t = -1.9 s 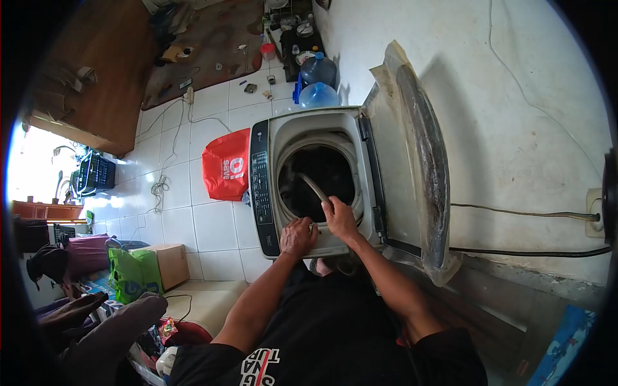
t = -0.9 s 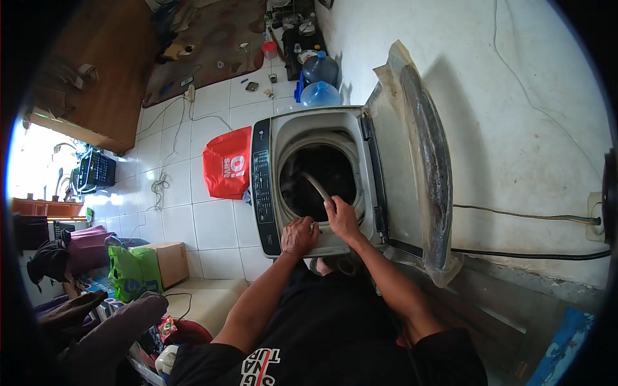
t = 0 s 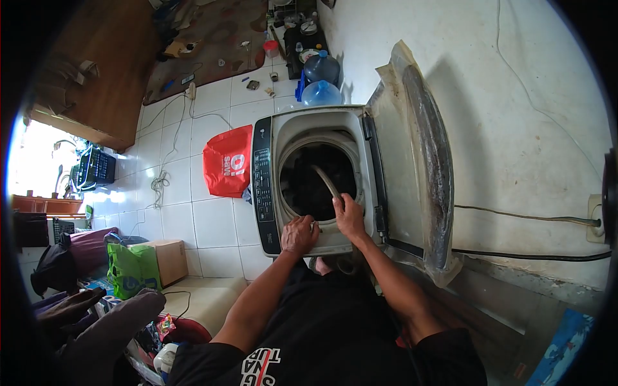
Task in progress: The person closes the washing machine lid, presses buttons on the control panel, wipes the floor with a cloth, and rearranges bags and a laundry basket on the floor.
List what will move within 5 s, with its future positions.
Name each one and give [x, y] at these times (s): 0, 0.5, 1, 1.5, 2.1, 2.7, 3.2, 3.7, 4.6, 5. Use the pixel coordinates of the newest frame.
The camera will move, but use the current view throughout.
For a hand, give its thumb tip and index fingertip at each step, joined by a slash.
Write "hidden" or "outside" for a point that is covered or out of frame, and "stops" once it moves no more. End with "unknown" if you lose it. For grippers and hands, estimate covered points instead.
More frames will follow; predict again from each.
beige rubber water hose: [329, 183] [357, 176] [353, 179] [355, 200] [340, 191] [323, 194] [310, 196] [308, 201] [332, 285] [324, 274]
left hand: [316, 221]/[311, 222] [316, 221]/[311, 222] [317, 220]/[312, 221] [317, 220]/[312, 221] [328, 214]/[332, 217] [321, 207]/[332, 223] [310, 206]/[320, 222] [312, 203]/[323, 219] [335, 211]/[332, 217] [320, 195]/[322, 210]
right hand: [335, 196]/[339, 197] [360, 194]/[362, 195] [358, 195]/[362, 195] [362, 212]/[366, 216] [345, 203]/[351, 206] [340, 174]/[342, 172] [333, 181]/[340, 170] [354, 275]/[364, 253] outside outside

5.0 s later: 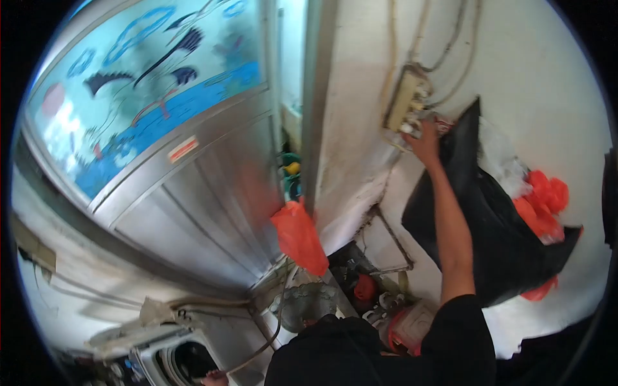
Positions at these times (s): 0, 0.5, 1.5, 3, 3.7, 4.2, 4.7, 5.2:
beige rubber water hose: [266, 345] [238, 366] [192, 384] [177, 357] [179, 353] [180, 361] [177, 360] [182, 351]
left hand: [198, 372]/[207, 369] [201, 377]/[206, 369] [194, 382]/[197, 373] outside outside outside outside [119, 330]/[119, 338]
right hand: [404, 132]/[416, 117] [411, 128]/[409, 115] [206, 375]/[212, 371] [187, 345]/[195, 340] [192, 342]/[201, 338] [190, 351]/[199, 346] [188, 347]/[198, 342] [212, 329]/[224, 327]

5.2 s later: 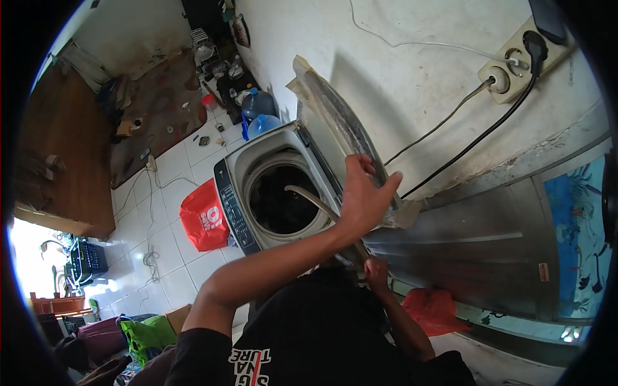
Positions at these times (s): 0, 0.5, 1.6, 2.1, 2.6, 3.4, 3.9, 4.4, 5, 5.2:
beige rubber water hose: [324, 207] [397, 278] [350, 149] [342, 138] [352, 150] [317, 112] [322, 111] [364, 168] [371, 190] [372, 188]
plastic-covered washing machine lid: [342, 138] [314, 161] [287, 193] stops
left hand: [398, 176]/[373, 161] [340, 186]/[317, 160] [257, 229]/[245, 227] [257, 227]/[244, 228] [249, 235]/[242, 235] [238, 251]/[235, 249] [274, 247]/[271, 246] [380, 237]/[366, 228] [378, 235]/[374, 234] [382, 217]/[379, 220]
right hand: [367, 258]/[367, 268] [431, 325]/[420, 331] [357, 174]/[361, 185] [344, 145]/[349, 155] [354, 162]/[359, 165] [321, 118]/[328, 121] [327, 120]/[329, 117] [331, 112]/[333, 109] [314, 101]/[316, 101] [307, 96]/[307, 93]

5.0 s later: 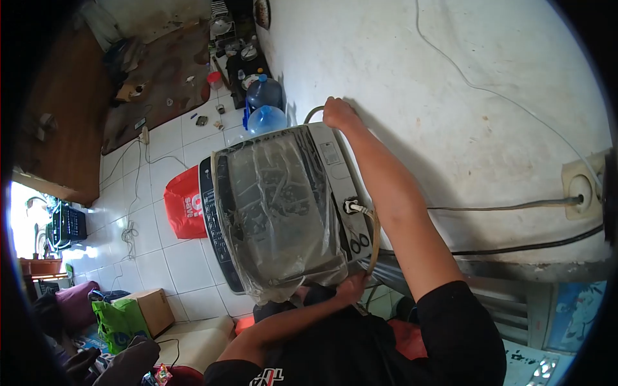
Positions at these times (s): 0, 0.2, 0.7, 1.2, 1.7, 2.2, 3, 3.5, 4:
beige rubber water hose: [376, 232] [378, 233] [369, 228] [366, 210] [349, 196] [321, 172] stops
left hand: [370, 275]/[366, 272] [380, 263]/[376, 262] [374, 249]/[368, 258] [376, 271]/[373, 269] [226, 255]/[227, 251] [183, 265]/[188, 265] [162, 208]/[165, 207] [192, 193]/[198, 174] [192, 191]/[204, 173]
right hand: [330, 109]/[332, 109] [323, 102]/[324, 98] [333, 144]/[334, 142] [335, 144]/[337, 143] [317, 135]/[322, 126] [226, 285]/[223, 257] [216, 283]/[230, 256] [207, 279]/[231, 258] [208, 273]/[231, 259]

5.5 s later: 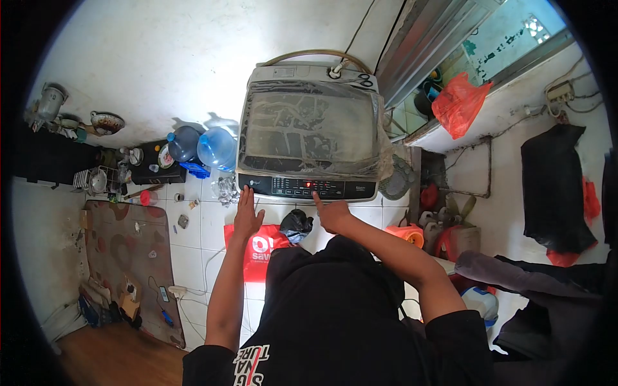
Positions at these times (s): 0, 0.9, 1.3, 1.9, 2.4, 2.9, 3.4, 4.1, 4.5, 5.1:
right hand: [325, 219]/[318, 190] [326, 219]/[316, 190] [310, 219]/[302, 190] [311, 217]/[300, 190] [312, 217]/[301, 191] [315, 215]/[303, 191] [316, 186]/[311, 165] [329, 178]/[323, 159] [335, 206]/[327, 192] [342, 213]/[334, 189]

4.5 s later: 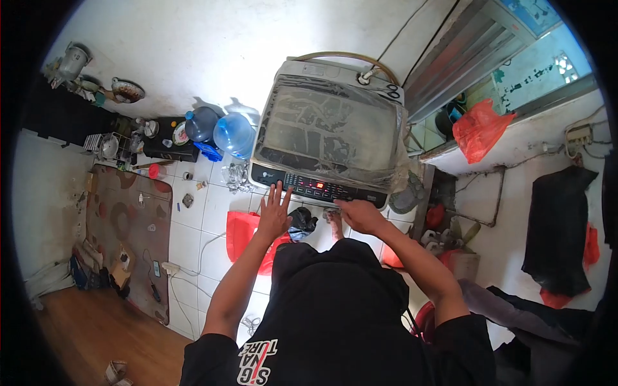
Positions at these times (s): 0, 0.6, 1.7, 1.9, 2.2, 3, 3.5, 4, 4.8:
right hand: [344, 212]/[339, 197] [349, 220]/[346, 195] [362, 195]/[363, 178] [362, 197]/[362, 179] [362, 197]/[362, 179] [364, 189]/[364, 185] [353, 195]/[356, 194] [340, 208]/[339, 201] [331, 210]/[327, 182]

